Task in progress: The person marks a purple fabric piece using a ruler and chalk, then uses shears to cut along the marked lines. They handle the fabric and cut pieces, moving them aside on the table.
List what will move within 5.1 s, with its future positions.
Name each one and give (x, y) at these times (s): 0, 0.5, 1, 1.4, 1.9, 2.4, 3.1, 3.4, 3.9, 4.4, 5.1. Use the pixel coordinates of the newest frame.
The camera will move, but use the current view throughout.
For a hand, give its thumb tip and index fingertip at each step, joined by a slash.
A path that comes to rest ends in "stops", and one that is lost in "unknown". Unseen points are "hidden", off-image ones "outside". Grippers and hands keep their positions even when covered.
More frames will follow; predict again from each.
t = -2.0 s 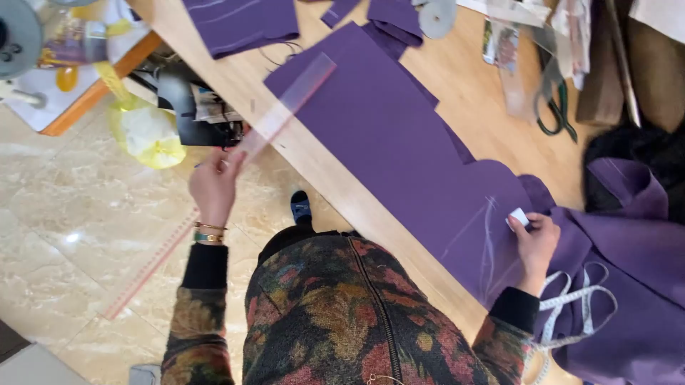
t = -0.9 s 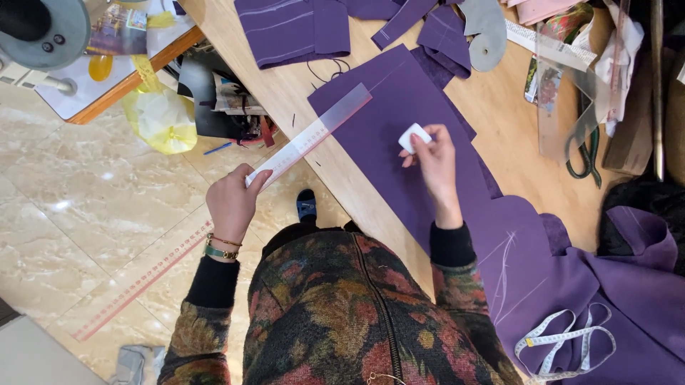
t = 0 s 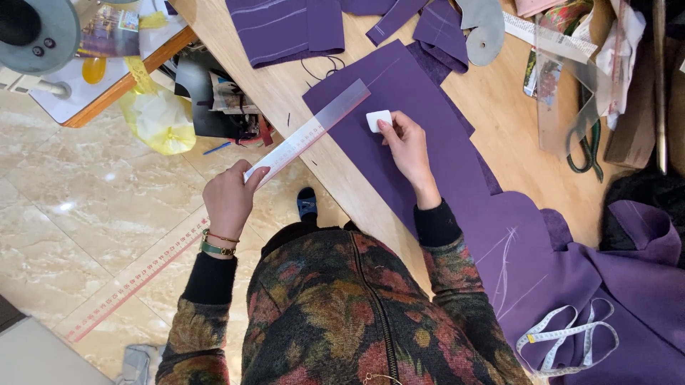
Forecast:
long clear ruler with red markings: (238, 190) (235, 191) (232, 194) (222, 198) (272, 92) (382, 131) (437, 176) (438, 175) (432, 169) stops
white square tailor's chalk: (379, 121) (379, 104) (379, 92) (367, 82) (404, 207) (446, 246) (510, 268) (520, 266) (523, 260) stops
left hand: (267, 167)/(251, 182) (267, 168)/(251, 183) (267, 167)/(250, 182) (268, 168)/(247, 186) (239, 137)/(240, 146) (369, 125)/(370, 122) (422, 179)/(411, 171) (408, 181)/(407, 154) (401, 177)/(391, 145) (402, 176)/(394, 143) (401, 165)/(393, 136)
right hand: (381, 120)/(378, 126) (381, 107)/(385, 90) (381, 96)/(381, 80) (369, 86)/(364, 75) (406, 209)/(408, 204) (450, 247)/(453, 247) (517, 268)/(517, 273) (529, 267)/(528, 271) (532, 260)/(531, 265) stops

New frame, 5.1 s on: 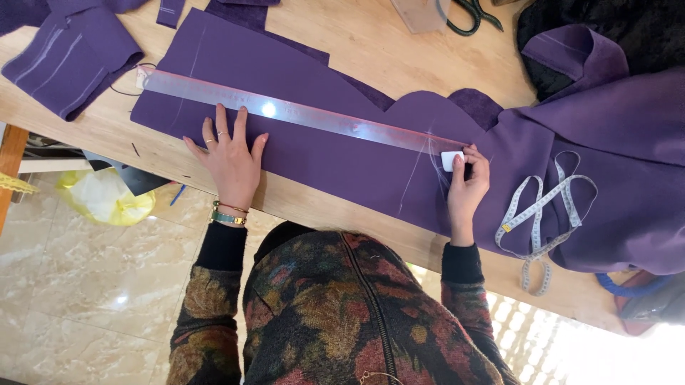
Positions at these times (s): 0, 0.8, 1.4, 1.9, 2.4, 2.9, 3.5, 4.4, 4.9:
white square tailor's chalk: (452, 160) (452, 162) (452, 160) (443, 103) (438, 115) (426, 161) (414, 97) (187, 74) (387, 120)
large chalk-marked purple fabric piece: (326, 144) (326, 144) (326, 144) (356, 151) (336, 139) (337, 139) (323, 141) (326, 135) (326, 135)
left hand: (267, 134)/(243, 109) (294, 112)/(235, 103) (299, 113)/(234, 100) (347, 143)/(330, 118) (400, 181)/(407, 145) (400, 183)/(401, 152) (396, 174)/(392, 145) (267, 110)/(207, 92) (271, 109)/(225, 97)
right hand: (459, 156)/(461, 162) (458, 157)/(459, 163) (458, 156)/(461, 162) (446, 95)/(453, 99) (439, 112)/(448, 114) (426, 161)/(432, 162) (418, 93)/(422, 95) (192, 68)/(176, 67) (390, 119)/(380, 115)

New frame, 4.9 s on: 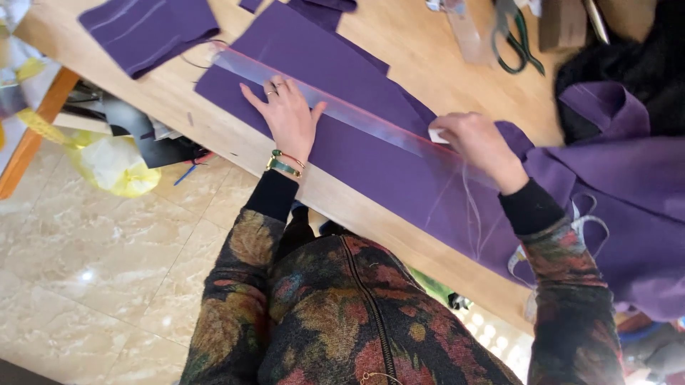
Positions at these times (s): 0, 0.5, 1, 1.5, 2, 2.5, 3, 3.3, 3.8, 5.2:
long clear ruler with red markings: (348, 113) (361, 117) (374, 122) (371, 123) (371, 141) (158, 55) (171, 64) (188, 109) (190, 109) (200, 113)
white square tailor's chalk: (438, 135) (414, 126) (472, 158) (490, 182) (442, 199) (320, 205) (294, 137) (286, 85) (279, 65) (228, 141)
left hand: (324, 106)/(286, 86) (444, 202)/(439, 163) (444, 202)/(445, 162) (434, 182)/(436, 153) (426, 172)/(422, 161) (198, 68)/(153, 64) (161, 78)/(169, 75) (200, 113)/(205, 84) (208, 115)/(211, 86) (213, 116)/(212, 85)
right hand: (441, 134)/(432, 130) (419, 129)/(412, 119) (481, 160)/(477, 160) (502, 184)/(502, 174) (451, 199)/(459, 199) (330, 200)/(332, 198) (294, 138)/(298, 132) (280, 88)/(290, 68) (264, 61)/(279, 50) (219, 139)/(220, 128)

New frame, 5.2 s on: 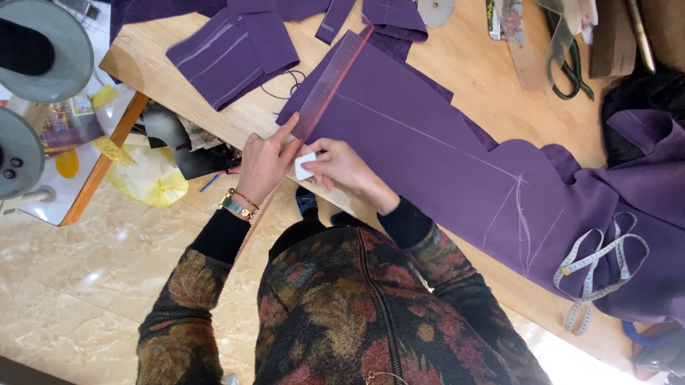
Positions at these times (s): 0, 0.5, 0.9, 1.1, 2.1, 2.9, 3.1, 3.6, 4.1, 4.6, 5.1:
long clear ruler with red markings: (291, 144) (290, 144) (290, 148) (278, 128) (384, 111) (370, 136) stops
white square tailor's chalk: (305, 166) (336, 107) (303, 189) (333, 189) (433, 101) stops
white measuring tape: (599, 265) (599, 265) (599, 265) (599, 265) (599, 265) (599, 265) (605, 251) (612, 247) (594, 268) stops
left hand: (297, 144)/(298, 115) (297, 143)/(298, 117) (300, 146)/(300, 117) (280, 143)/(273, 112) (387, 136)/(402, 117) (460, 186)/(461, 178) (500, 226)/(504, 217) (496, 238)/(506, 227) (495, 224)/(512, 209) (510, 217)/(526, 197) (508, 216)/(524, 197)
right hand: (306, 167)/(304, 156) (333, 108)/(338, 97) (306, 190)/(299, 177) (339, 194)/(331, 173) (489, 227)/(509, 218) (597, 285)/(599, 277) (597, 275)/(595, 265) (588, 253)/(593, 257) (519, 205)/(524, 209) (522, 203)/(526, 203) (523, 201)/(525, 198)

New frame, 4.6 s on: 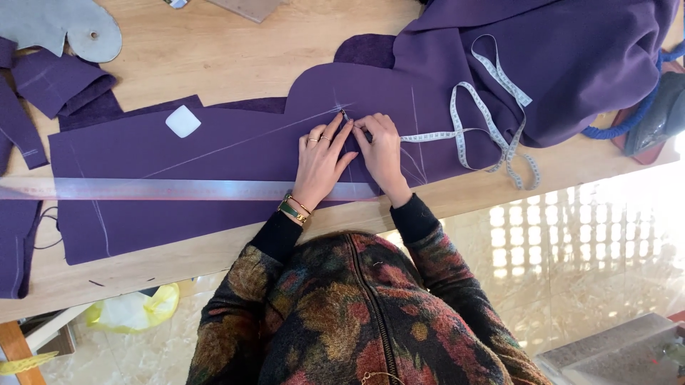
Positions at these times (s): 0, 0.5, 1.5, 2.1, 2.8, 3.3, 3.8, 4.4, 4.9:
left hand: (356, 152)/(352, 123) (354, 152)/(351, 123) (353, 149)/(350, 120) (353, 148)/(350, 120) (366, 126)/(365, 126) (372, 125)/(361, 131) (371, 124)/(361, 129) (369, 129)/(364, 128) (385, 130)/(374, 134)
right hand: (356, 129)/(356, 128) (354, 127)/(351, 124) (370, 139)/(369, 134) (371, 136)/(369, 135) (372, 138)/(372, 136) (393, 146)/(394, 145) (386, 142)/(386, 138) (386, 142)/(385, 141) (410, 149)/(412, 147)

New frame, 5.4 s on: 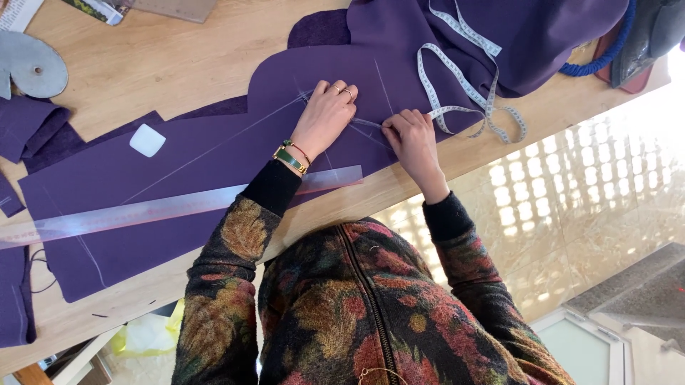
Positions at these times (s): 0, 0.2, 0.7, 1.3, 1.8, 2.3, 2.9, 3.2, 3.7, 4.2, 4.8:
long clear ruler with red markings: (173, 206) (173, 206) (173, 206) (173, 206) (173, 206) (173, 206) (173, 206) (173, 206) (173, 206) (173, 206) (162, 196)
white measuring tape: (457, 91) (457, 92) (458, 93) (453, 112) (451, 114) (451, 117) (442, 127) (444, 129) (444, 128) (443, 73) (421, 117)
left hand: (357, 109)/(348, 117) (356, 108)/(347, 115) (356, 121)/(357, 114) (378, 120)/(373, 122) (381, 123)/(372, 124) (394, 130)/(389, 133) (396, 137)/(387, 138) (398, 139)/(389, 138) (390, 138)/(394, 133) (286, 199)/(279, 190) (167, 259)/(139, 261)
right hand: (385, 130)/(387, 130) (384, 131)/(387, 131) (383, 131)/(387, 130) (399, 136)/(406, 133) (397, 144)/(403, 143) (397, 145)/(402, 144) (410, 170)/(417, 171) (411, 171)/(415, 173) (411, 168)/(414, 171) (381, 100)/(393, 77) (288, 190)/(292, 188)

